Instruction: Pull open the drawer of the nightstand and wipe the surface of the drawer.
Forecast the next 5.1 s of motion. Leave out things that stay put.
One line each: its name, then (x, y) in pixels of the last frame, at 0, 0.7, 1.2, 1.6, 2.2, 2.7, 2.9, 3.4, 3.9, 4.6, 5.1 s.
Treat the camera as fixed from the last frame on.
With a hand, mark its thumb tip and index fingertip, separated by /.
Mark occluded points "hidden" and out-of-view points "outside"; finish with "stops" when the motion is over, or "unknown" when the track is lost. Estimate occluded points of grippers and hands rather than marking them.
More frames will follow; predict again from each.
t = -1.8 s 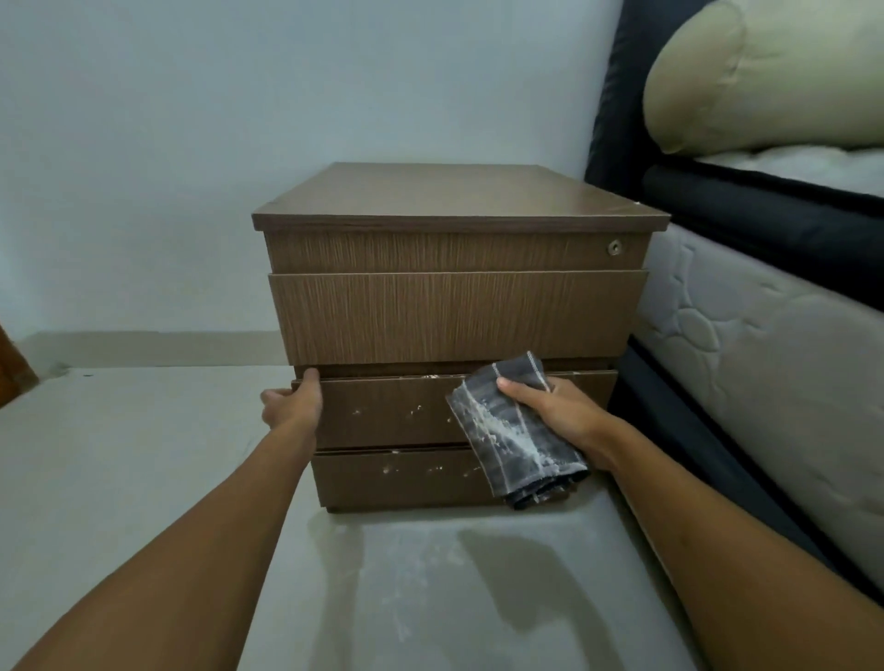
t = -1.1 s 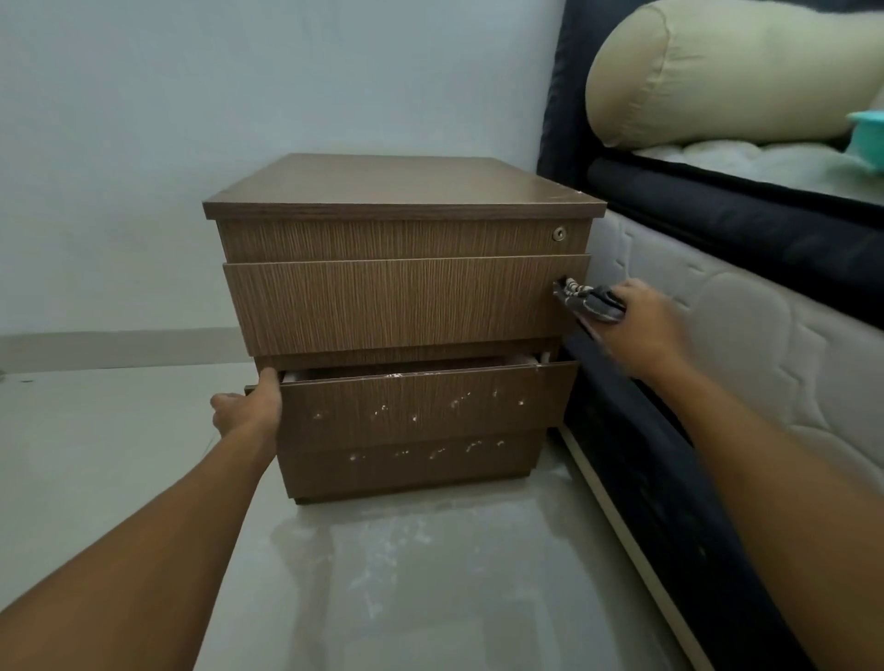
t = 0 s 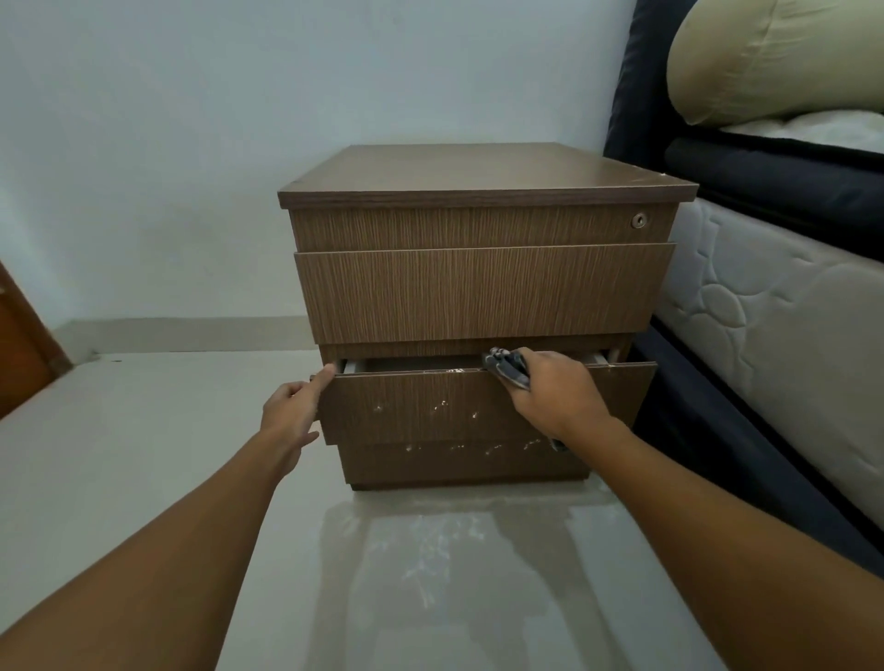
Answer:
gray plaid rag: (507, 368) (329, 373) (261, 365) (291, 354) (396, 383) (545, 414) (627, 389) (627, 372) (580, 379) (443, 392) (342, 391)
brown wooden drawer: (477, 405) (493, 402) (500, 401) (498, 402) (489, 380) (474, 385) stops
left hand: (330, 365)/(317, 384) (313, 402)/(317, 399) (294, 425)/(309, 420) (288, 418)/(305, 407) (322, 379)/(319, 376) (339, 367)/(327, 370) (348, 360)/(322, 373) (354, 353)/(321, 368) (354, 352)/(322, 367) (321, 353)/(323, 363) (296, 346)/(320, 361)
right hand: (502, 375)/(511, 370) (325, 380)/(335, 362) (263, 371)/(275, 365) (290, 312)/(286, 325) (400, 342)/(396, 352) (555, 376)/(559, 381) (628, 382)/(644, 376) (614, 362)/(637, 364) (552, 367)/(600, 360) (407, 408)/(448, 366) (310, 427)/(328, 366)

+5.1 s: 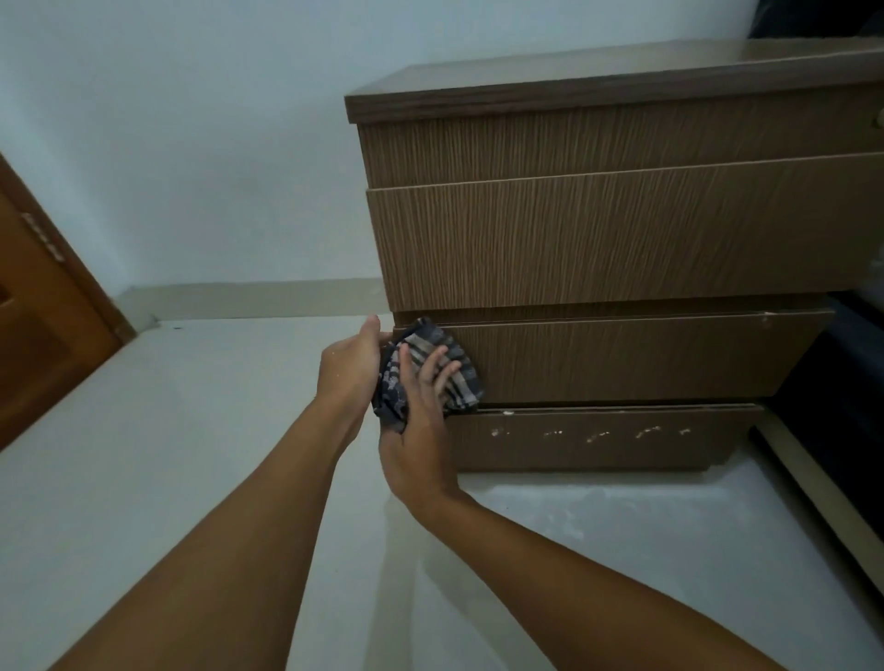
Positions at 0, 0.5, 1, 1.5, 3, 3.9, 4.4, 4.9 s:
gray plaid rag: (425, 371) (383, 409) (501, 485) (620, 498) (731, 437) (760, 393) (686, 439) (584, 444)
brown wooden drawer: (580, 440) (580, 440) (598, 450) (574, 445) (596, 477) (590, 473) (589, 474) (582, 478)
left hand: (370, 315)/(398, 334) (343, 305)/(385, 332) (413, 407)/(405, 405) (428, 409)/(409, 408) (422, 438)/(406, 441) (425, 437)/(411, 441) (425, 439)/(411, 445) (430, 440)/(404, 453)
right hand: (388, 412)/(409, 340) (362, 407)/(361, 376) (488, 437)/(484, 452) (593, 468)/(601, 466) (728, 453)/(721, 420) (778, 409)/(780, 368) (689, 452)/(687, 428) (592, 471)/(589, 426)

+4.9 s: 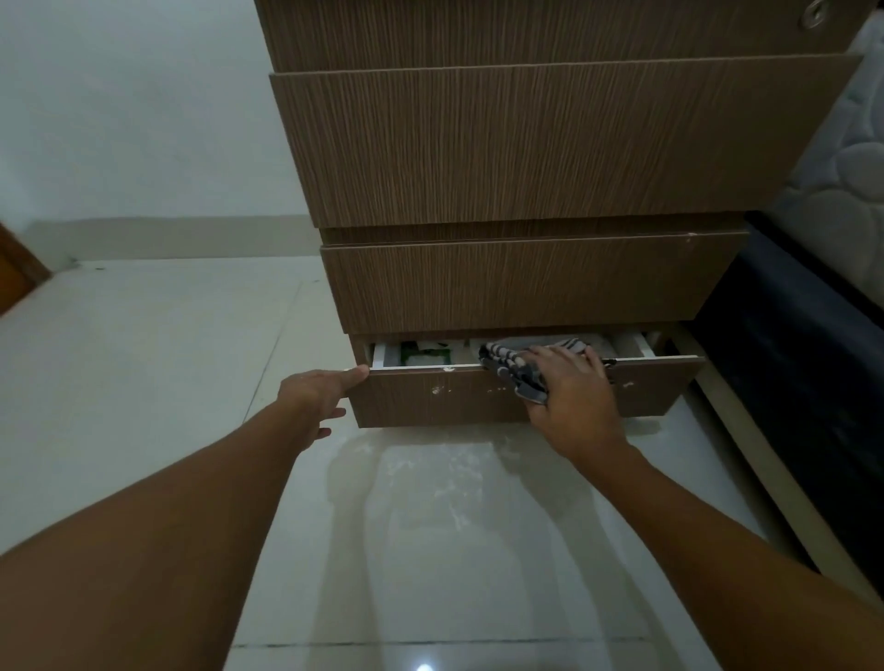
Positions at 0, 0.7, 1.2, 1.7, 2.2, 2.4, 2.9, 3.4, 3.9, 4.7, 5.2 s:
gray plaid rag: (519, 368) (343, 380) (294, 341) (370, 337) (489, 354) (527, 375) (675, 400) (664, 358) (553, 364) (359, 388) (376, 444)
brown wooden drawer: (514, 398) (529, 394) (529, 394) (534, 393) (541, 378) (476, 368) (518, 366) stops
left hand: (368, 368)/(344, 383) (325, 405)/(353, 393) (326, 416)/(352, 400) (340, 414)/(359, 385) (361, 389)/(375, 380) (378, 394)/(365, 358) (388, 380)/(379, 362) (374, 376)/(363, 358) (357, 354)/(356, 349) (353, 339)/(350, 355) (353, 339)/(352, 352)
right hand: (525, 393)/(525, 351) (353, 401)/(352, 366) (299, 346)/(304, 346) (383, 309)/(387, 318) (497, 328)/(481, 331) (523, 351)/(534, 354) (677, 386)/(687, 393) (646, 349)/(658, 362) (521, 357)/(548, 364) (341, 413)/(351, 389) (382, 416)/(387, 420)

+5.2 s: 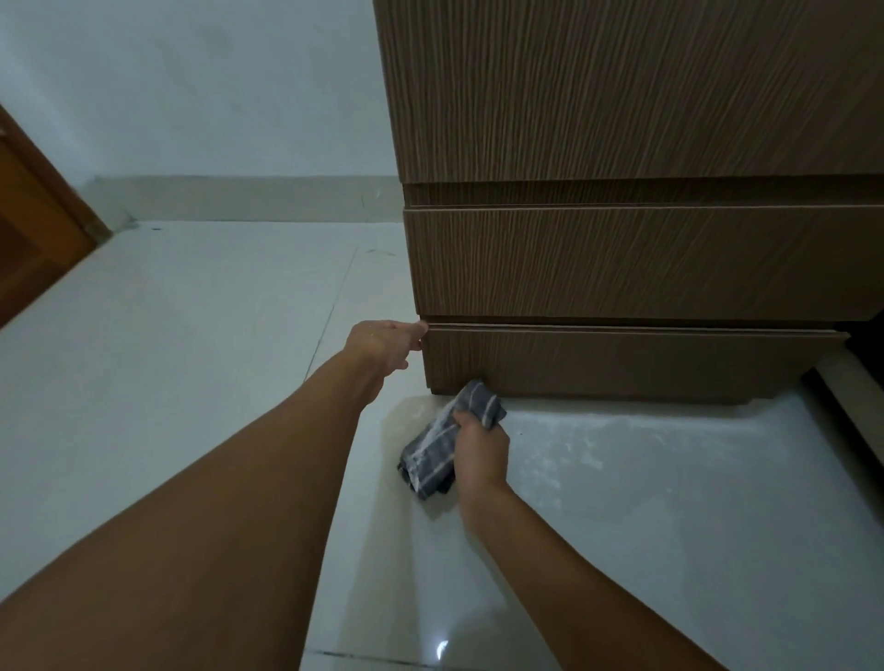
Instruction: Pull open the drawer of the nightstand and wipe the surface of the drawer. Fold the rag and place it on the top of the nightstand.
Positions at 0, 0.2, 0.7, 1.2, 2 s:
gray plaid rag: (443, 441) (415, 416) (450, 362) (482, 177) outside
left hand: (425, 320)/(420, 335) (408, 328)/(407, 344) (404, 322)/(419, 343) (414, 117)/(418, 130) outside
right hand: (453, 411)/(455, 414) (423, 388)/(429, 391) (471, 342)/(453, 331) (548, 130)/(531, 90) outside

